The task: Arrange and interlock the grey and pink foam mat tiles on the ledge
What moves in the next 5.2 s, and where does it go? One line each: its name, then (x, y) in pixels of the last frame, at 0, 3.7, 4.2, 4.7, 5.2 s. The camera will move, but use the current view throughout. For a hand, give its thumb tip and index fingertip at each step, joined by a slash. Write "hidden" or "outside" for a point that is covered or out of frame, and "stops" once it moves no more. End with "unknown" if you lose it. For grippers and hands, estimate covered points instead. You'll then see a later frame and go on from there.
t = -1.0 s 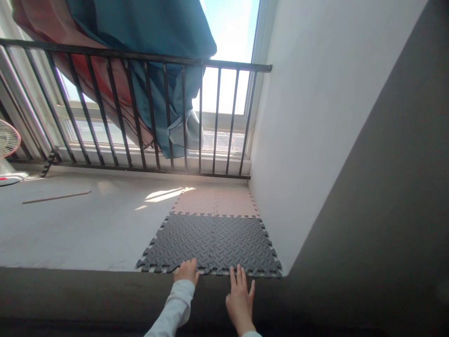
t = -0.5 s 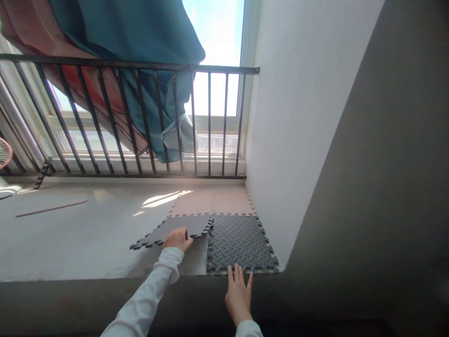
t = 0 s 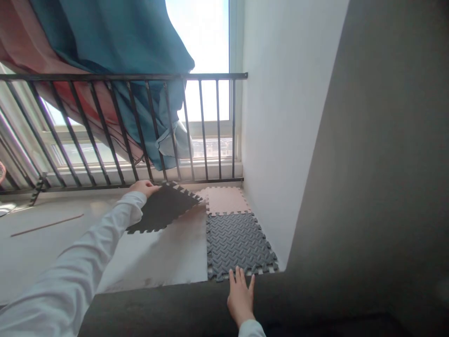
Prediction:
grey foam mat tile: (161, 206) (75, 253) (152, 266) (157, 266) (158, 267)
pink foam mat tile: (194, 202) (164, 269) (189, 276) stops
left hand: (158, 187)/(152, 189) (45, 302)/(41, 300) (150, 308)/(152, 305) (150, 308)/(152, 307) (149, 314)/(150, 313)
right hand: (233, 293)/(231, 270) (186, 291)/(191, 290) (233, 283)/(233, 280) (223, 292)/(224, 289) (223, 293)/(224, 290)

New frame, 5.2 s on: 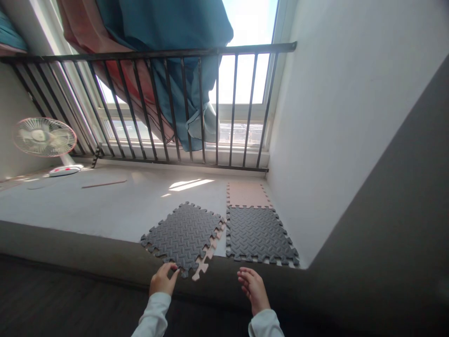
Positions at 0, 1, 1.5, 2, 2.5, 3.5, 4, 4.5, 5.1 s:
grey foam mat tile: (184, 235) (186, 237) (187, 235) (178, 235) (167, 234) (176, 232) stops
grey foam mat tile: (258, 234) (258, 234) (258, 234) (258, 234) (258, 234) (258, 234) (257, 251) (255, 256) (256, 256)
pink foam mat tile: (248, 195) (248, 195) (248, 195) (248, 195) (248, 195) (248, 195) (247, 205) stops
left hand: (175, 269)/(176, 269) (185, 272)/(186, 272) (186, 267)/(189, 256) (167, 265)/(171, 256) (175, 256)/(177, 250) (209, 266)/(211, 257) (222, 269)/(221, 266) (213, 267)/(216, 265) (224, 222)/(226, 221)
right hand: (240, 272)/(240, 269) (242, 274)/(242, 271) (243, 274)/(242, 272) (244, 275)/(243, 272) (246, 269)/(248, 266) (248, 261)/(250, 253) (243, 298)/(244, 281) (252, 275)/(255, 260) (245, 272)/(250, 257)

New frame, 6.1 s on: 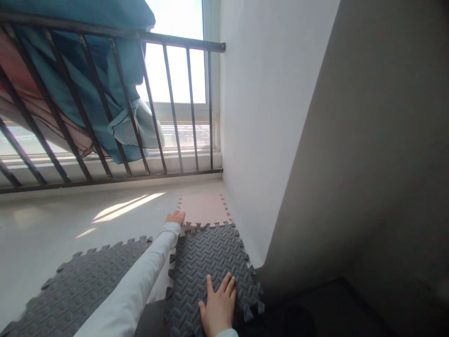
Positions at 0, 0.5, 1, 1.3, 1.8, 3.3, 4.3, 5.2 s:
pink foam mat tile: (203, 209) (202, 194) (172, 197) (105, 229) (80, 284) hidden (75, 302) (75, 303)
left hand: (180, 220)/(184, 218) (189, 182)/(191, 184) (148, 176)/(155, 175) (49, 226)/(67, 224) (78, 311)/(85, 306) unknown
right hand: (200, 302)/(209, 276) (201, 301)/(210, 275) (205, 292)/(210, 273) (208, 291)/(210, 272) (211, 289)/(215, 271) (222, 288)/(224, 274) stops

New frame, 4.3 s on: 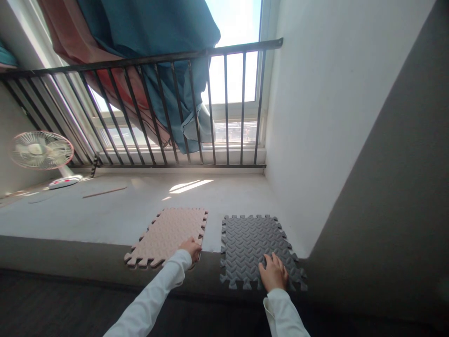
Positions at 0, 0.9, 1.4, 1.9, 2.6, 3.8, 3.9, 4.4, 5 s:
grey foam mat tile: (258, 250) (258, 250) (258, 250) (258, 250) (258, 250) (258, 250) (258, 249) (239, 232) (173, 235)
right hand: (263, 264)/(264, 256) (263, 265)/(264, 257) (264, 266)/(264, 257) (264, 267)/(263, 257) (263, 268)/(263, 258) (275, 259)/(278, 249) (278, 258)/(281, 249) (285, 254)/(288, 247) (274, 252)/(276, 248)

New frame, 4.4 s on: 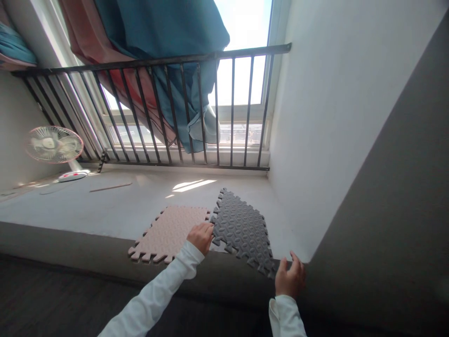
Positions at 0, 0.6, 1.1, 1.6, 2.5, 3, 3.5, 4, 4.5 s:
grey foam mat tile: (241, 232) (175, 233) (174, 233) (175, 232) (173, 232) (174, 231) (176, 230) (240, 239) (245, 245)
left hand: (211, 235)/(214, 230) (128, 250)/(132, 249) (127, 253)/(132, 251) (128, 254)/(132, 251) (176, 269)/(176, 265) (179, 265)/(174, 263) (188, 254)/(184, 256) (265, 278)/(263, 272) (220, 277)/(219, 258)
right hand: (286, 256)/(289, 250) (275, 254)/(277, 250) (274, 256)/(276, 252) (272, 257)/(275, 253) (272, 259)/(274, 255) (273, 260)/(274, 255) (273, 261)/(274, 254) (294, 267)/(296, 259) (288, 265)/(290, 257)

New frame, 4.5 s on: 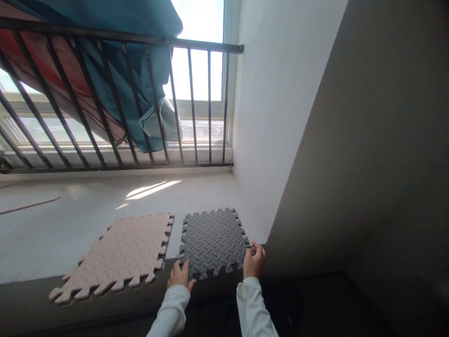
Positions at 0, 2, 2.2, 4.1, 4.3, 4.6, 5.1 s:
grey foam mat tile: (213, 242) (229, 226) stops
pink foam mat tile: (124, 253) hidden (128, 247) hidden (168, 231) stops
right hand: (250, 250)/(252, 242) (241, 251)/(242, 246) (241, 252)/(242, 246) (236, 251)/(236, 244) (237, 251)/(236, 245) (237, 252)/(236, 246) (233, 254)/(232, 243)

